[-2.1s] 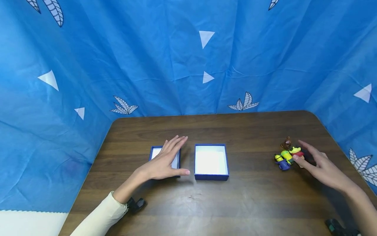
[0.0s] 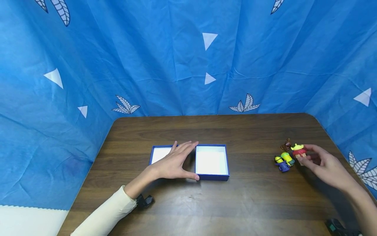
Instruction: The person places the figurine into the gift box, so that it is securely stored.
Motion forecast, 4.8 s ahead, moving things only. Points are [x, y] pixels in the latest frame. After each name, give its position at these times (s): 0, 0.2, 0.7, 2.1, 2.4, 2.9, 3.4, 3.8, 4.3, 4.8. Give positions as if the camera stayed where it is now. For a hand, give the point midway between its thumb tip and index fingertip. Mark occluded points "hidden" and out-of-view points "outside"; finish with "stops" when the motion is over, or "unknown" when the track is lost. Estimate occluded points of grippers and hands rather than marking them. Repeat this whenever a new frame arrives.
red and yellow ice cream cone figurine: [299, 151] [297, 149] [288, 148] [260, 148] [252, 147] [244, 149] stops
right hand: [304, 153] [302, 152] [293, 151] [262, 152] [254, 150] [245, 151] [244, 145] [244, 150] stops

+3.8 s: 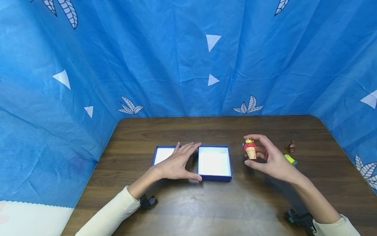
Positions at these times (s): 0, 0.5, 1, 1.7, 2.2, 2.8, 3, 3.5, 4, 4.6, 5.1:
red and yellow ice cream cone figurine: [250, 149] [250, 150] [250, 151] [249, 148] [247, 148] [245, 147] [243, 148] [232, 150] [220, 154] [208, 160] [205, 164]
right hand: [247, 151] [248, 152] [247, 153] [249, 150] [248, 151] [248, 151] [245, 151] [234, 154] [221, 158] [209, 165] [206, 168]

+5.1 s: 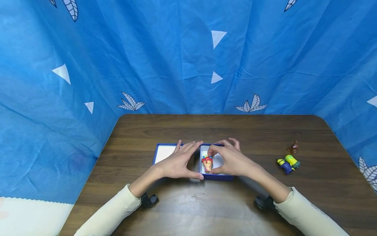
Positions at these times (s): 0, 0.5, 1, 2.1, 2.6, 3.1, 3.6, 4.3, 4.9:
right hand: [209, 168] [208, 168] [205, 168] [204, 165] [213, 158] [237, 156] [263, 158] [280, 170] [285, 167]

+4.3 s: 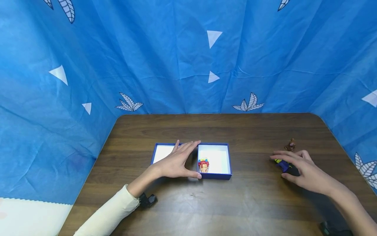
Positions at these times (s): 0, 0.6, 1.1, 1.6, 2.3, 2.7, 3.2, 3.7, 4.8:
minion figurine in blue cape: [282, 165] [282, 164] [281, 162] [278, 154] [278, 151] [273, 152] [271, 152] [272, 149] [250, 147]
right hand: [277, 167] [282, 165] [280, 163] [279, 154] [279, 152] [276, 154] [274, 154] [274, 151] [252, 149]

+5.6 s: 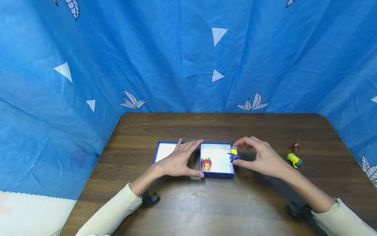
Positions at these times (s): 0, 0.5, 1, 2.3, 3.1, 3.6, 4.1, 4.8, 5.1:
minion figurine in blue cape: [234, 154] [225, 157] [221, 161] [217, 165] stops
right hand: [235, 156] [225, 159] [220, 164] [217, 168] [216, 169] [216, 169] [217, 162] [246, 159] [262, 160]

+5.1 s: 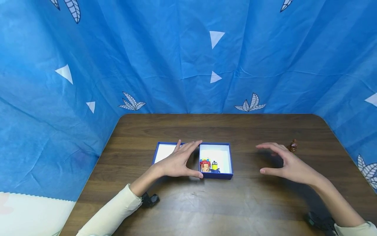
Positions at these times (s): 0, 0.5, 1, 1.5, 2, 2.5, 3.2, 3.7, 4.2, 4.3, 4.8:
minion figurine in green skirt: [291, 159] [291, 159] [291, 159] [291, 158] [288, 157] [290, 152] [290, 151] [291, 150] [283, 151] [279, 152] [263, 149]
right hand: [260, 159] [284, 158] [289, 160] [289, 160] [288, 158] [291, 152] [291, 153] [293, 152] [286, 153] [282, 154] [266, 151]

